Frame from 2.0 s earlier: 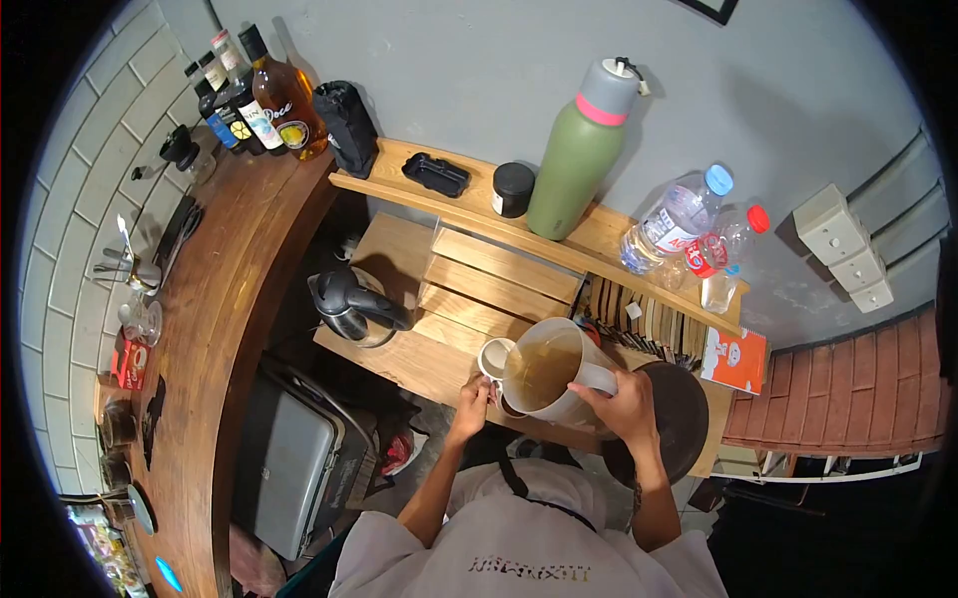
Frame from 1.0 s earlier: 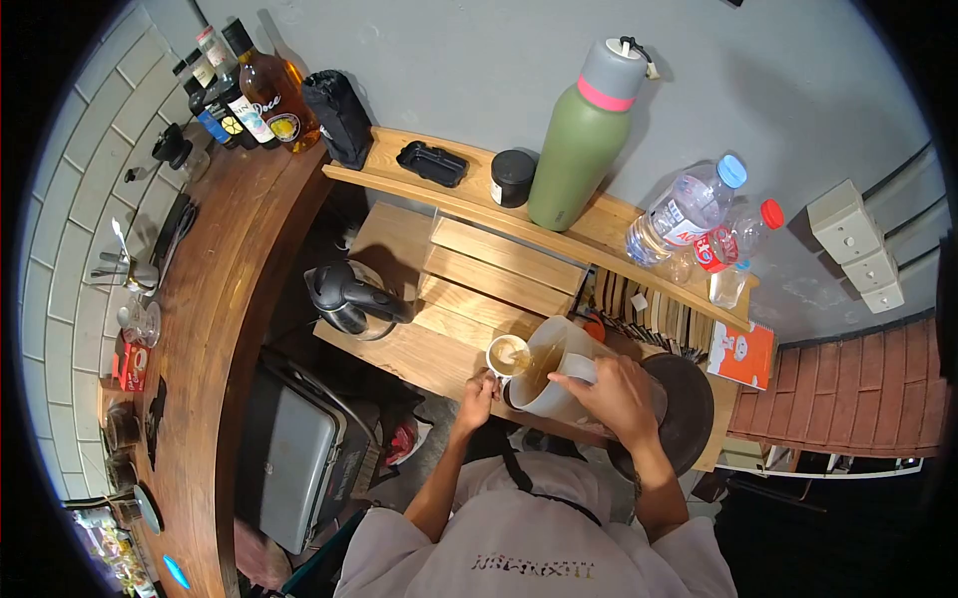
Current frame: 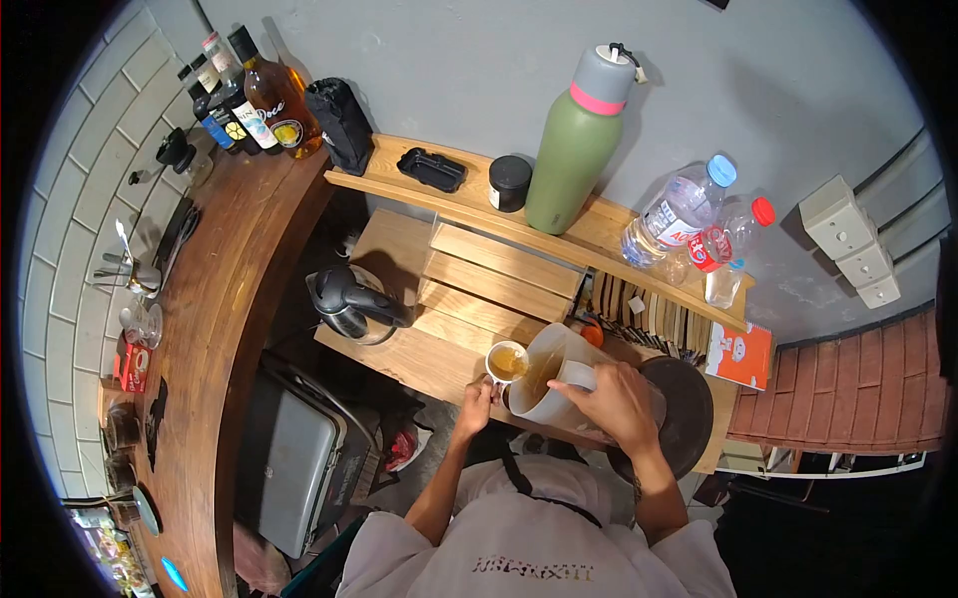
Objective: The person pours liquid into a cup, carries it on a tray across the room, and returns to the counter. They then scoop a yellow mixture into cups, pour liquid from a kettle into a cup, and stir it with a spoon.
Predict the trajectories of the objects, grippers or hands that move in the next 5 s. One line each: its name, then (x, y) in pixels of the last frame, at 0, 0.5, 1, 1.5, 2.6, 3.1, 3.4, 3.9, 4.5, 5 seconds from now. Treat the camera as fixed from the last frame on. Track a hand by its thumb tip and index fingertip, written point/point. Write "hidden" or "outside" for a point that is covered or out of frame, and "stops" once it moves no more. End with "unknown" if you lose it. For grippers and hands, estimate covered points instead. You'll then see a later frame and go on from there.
translucent plastic pitcher: (563, 380) (566, 383) (574, 375) (593, 371) (585, 369) stops
white cup with gold handle: (507, 362) (507, 362) (501, 361) (495, 363) (612, 465) (668, 442) (679, 427) (675, 422) (664, 423) (695, 472)
round dark serving tray: (671, 417) (671, 417) (671, 417) (671, 417) (671, 417) (671, 417) (671, 417) (661, 423) (654, 425) (678, 471)
left hand: (488, 377)/(492, 396) (489, 377)/(495, 396) (482, 373)/(485, 394) (472, 374)/(477, 397) (594, 475)/(590, 493) (651, 448)/(644, 452) (645, 431)/(637, 429) (611, 425)/(611, 410) (609, 413)/(599, 399) (654, 433)/(645, 423)
right hand: (555, 387)/(588, 383) (558, 392)/(593, 389) (597, 387)/(620, 395) (638, 392)/(634, 406) (640, 491)/(655, 444) (663, 457)/(686, 426) (667, 439)/(692, 409) (669, 442)/(696, 411) (702, 444)/(703, 441) (713, 511)/(714, 512)

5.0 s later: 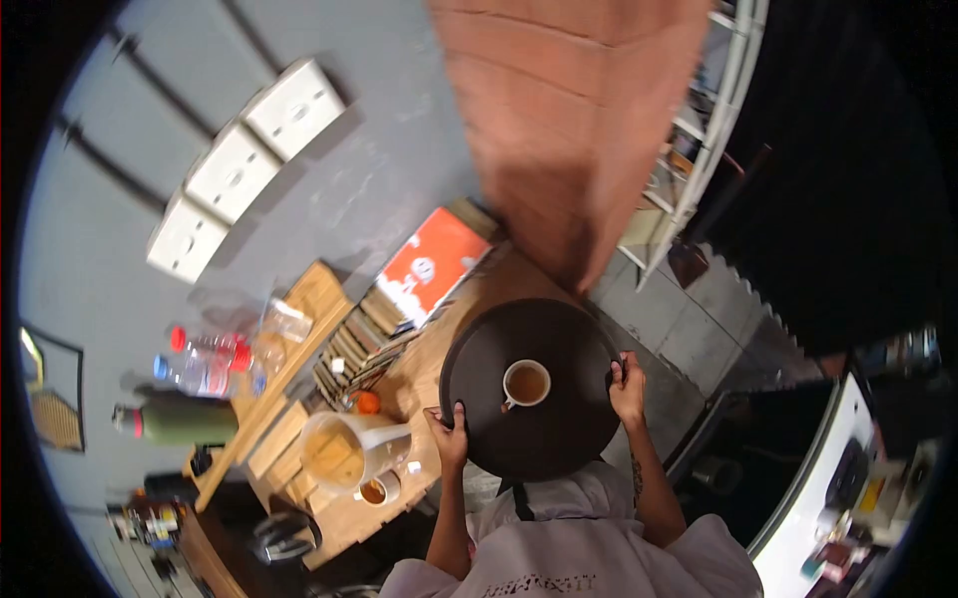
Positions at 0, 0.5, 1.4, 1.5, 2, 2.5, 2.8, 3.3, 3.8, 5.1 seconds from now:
white cup with gold handle: (525, 383) (683, 360) (850, 294) (858, 286) (891, 284) (913, 330) (919, 372) (919, 445) hidden hidden
round dark serving tray: (530, 389) (664, 371) (831, 306) (840, 298) (875, 292) (900, 335) (906, 376) (908, 445) hidden hidden
left hand: (458, 405)/(444, 409) (619, 342)/(617, 303) (828, 252)/(831, 249) (840, 245)/(844, 243) (881, 252)/(884, 254) (908, 303)/(911, 306) (918, 351)/(919, 354) (921, 432)/(921, 437) unknown
right hand: (618, 360)/(621, 358) (742, 400)/(741, 401) (854, 360)/(854, 362) (859, 353)/(858, 355) (886, 338)/(886, 340) (904, 372)/(902, 377) (906, 407)/(905, 410) (904, 459)/(903, 465) unknown

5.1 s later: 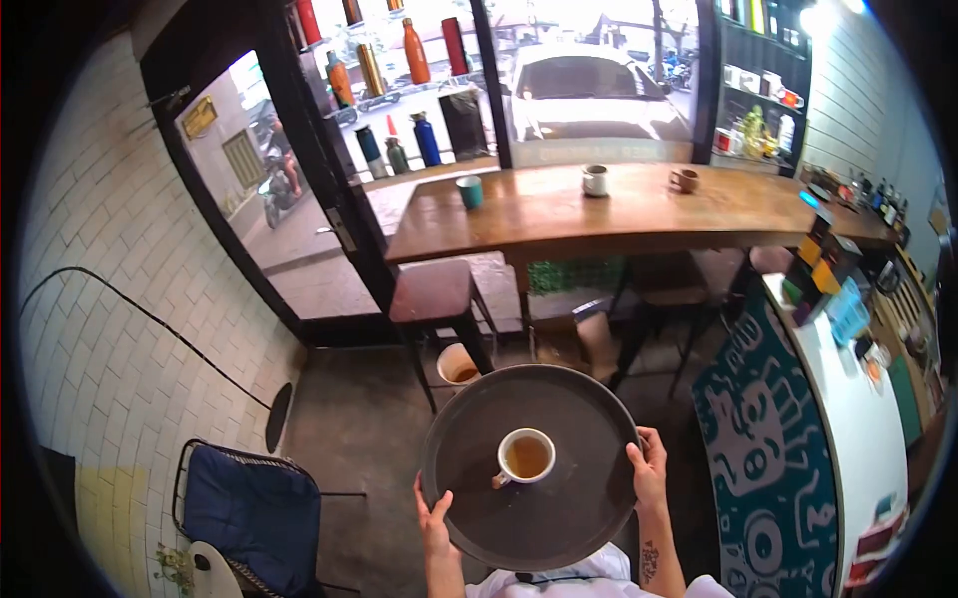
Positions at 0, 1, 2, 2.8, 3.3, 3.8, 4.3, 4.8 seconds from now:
white cup with gold handle: (525, 456) (426, 246) (431, 250) (436, 243) (432, 225) (479, 188) stops
round dark serving tray: (531, 466) (422, 246) (432, 252) (438, 245) (438, 245) (428, 258) (429, 253) (436, 259)
teal cup with white interior: (470, 191) (470, 191) (494, 183) (526, 183) stops
left hand: (448, 492)/(422, 468) (374, 265)/(365, 260) (378, 265)/(368, 263) (387, 257)/(374, 257) (387, 258)/(376, 258) (370, 270)/(373, 275) (374, 266)/(385, 271) (380, 271)/(391, 276)
right hand: (626, 443)/(628, 431) (484, 229)/(487, 224) (487, 195)/(498, 181) (465, 196)/(473, 168) (429, 230)/(424, 207) (467, 193)/(479, 172) (465, 197)/(482, 181) (518, 191)/(539, 172)

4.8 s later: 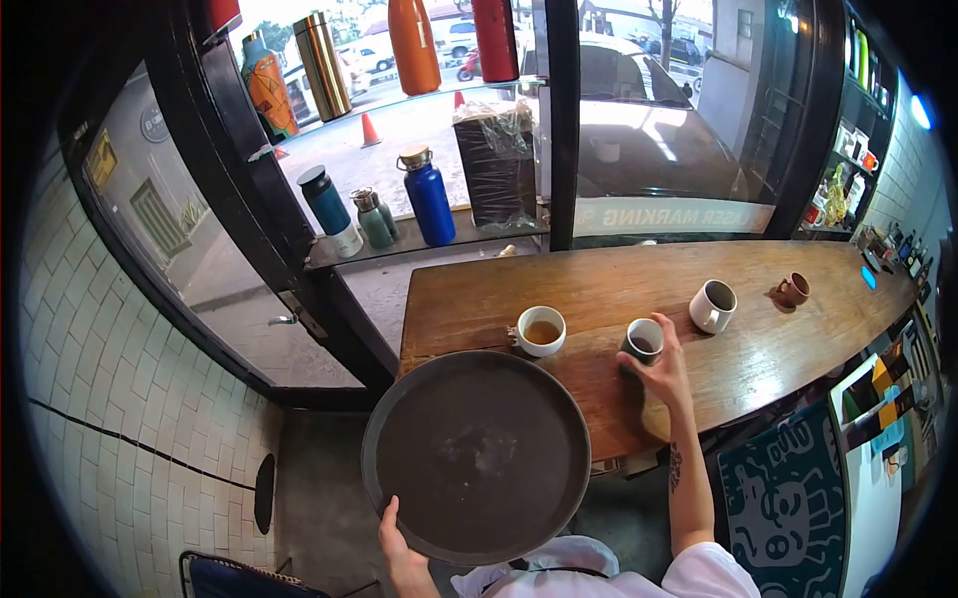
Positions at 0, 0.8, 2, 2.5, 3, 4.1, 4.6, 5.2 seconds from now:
round dark serving tray: (476, 457) (497, 494) outside (484, 593) (492, 571) (487, 582) (588, 594) hidden
teal cup with white interior: (641, 342) (561, 481) (427, 559) (470, 476) (479, 462) (464, 559) outside hidden
left hand: (392, 497)/(406, 486) (428, 556)/(436, 545) outside outside outside outside outside outside
right hand: (621, 354)/(654, 312) (552, 513)/(552, 454) (425, 569)/(425, 546) (465, 482)/(477, 471) (483, 467)/(484, 451) (461, 573)/(460, 550) outside/(606, 594) unknown

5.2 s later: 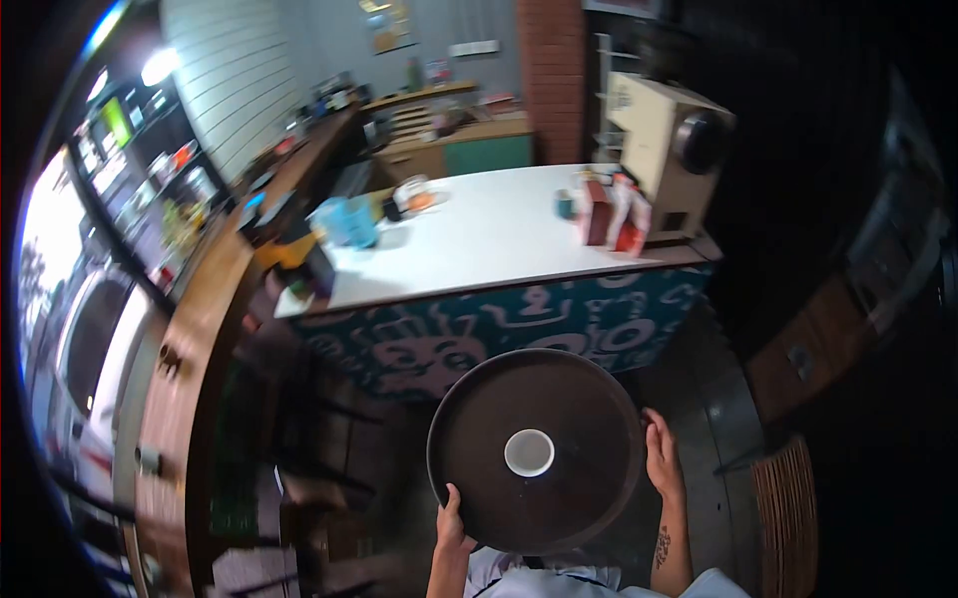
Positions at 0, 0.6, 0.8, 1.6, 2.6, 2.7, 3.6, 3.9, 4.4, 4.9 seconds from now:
round dark serving tray: (536, 450) (728, 370) (760, 335) (792, 240) (710, 167) (700, 160) (599, 123) (562, 120) (512, 134) (492, 135)
teal cup with white interior: (528, 453) (734, 363) (766, 330) (796, 233) (713, 161) (703, 154) (599, 120) (560, 117) (509, 131) (490, 131)
left hand: (449, 483)/(465, 475) (681, 334)/(675, 348) (727, 290)/(717, 304) (765, 220)/(758, 232) (693, 161)/(697, 168) (685, 155)/(687, 162) (595, 130)/(595, 137) (553, 126)/(557, 135) (498, 140)/(505, 148) (476, 141)/(482, 148)
right hand: (649, 426)/(644, 411) (776, 413)/(767, 424) (796, 389)/(790, 402) (828, 258)/(824, 262) (736, 166)/(735, 174) (723, 158)/(723, 165) (608, 113)/(605, 117) (575, 113)/(571, 116) (525, 126)/(527, 129) (510, 126)/(511, 126)

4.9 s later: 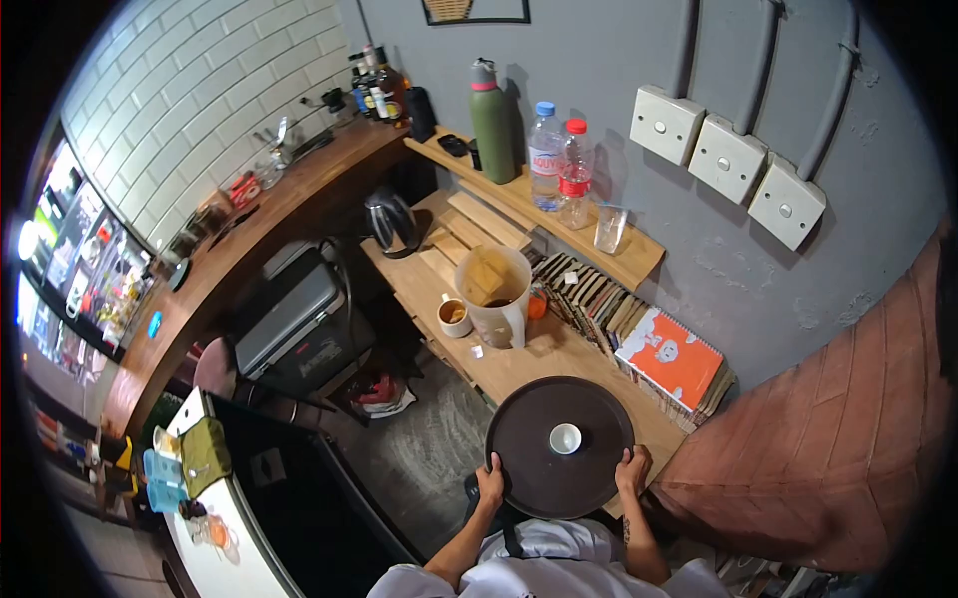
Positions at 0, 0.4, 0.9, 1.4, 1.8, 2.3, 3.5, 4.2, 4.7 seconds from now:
round dark serving tray: (560, 447) (572, 426) (574, 422) (574, 422) (574, 422) hidden hidden hidden hidden
teal cup with white interior: (564, 440) (579, 420) (584, 414) (505, 429) (317, 554) outside outside stops
left hand: (495, 450)/(503, 462) (506, 426)/(516, 434) (501, 438)/(505, 446) (428, 497)/(435, 493) (327, 579)/(306, 561) outside outside outside outside
right hand: (627, 452)/(633, 448) (604, 446)/(622, 422) (563, 426)/(584, 404) (488, 445)/(501, 419) (319, 573)/(309, 548) outside outside outside outside

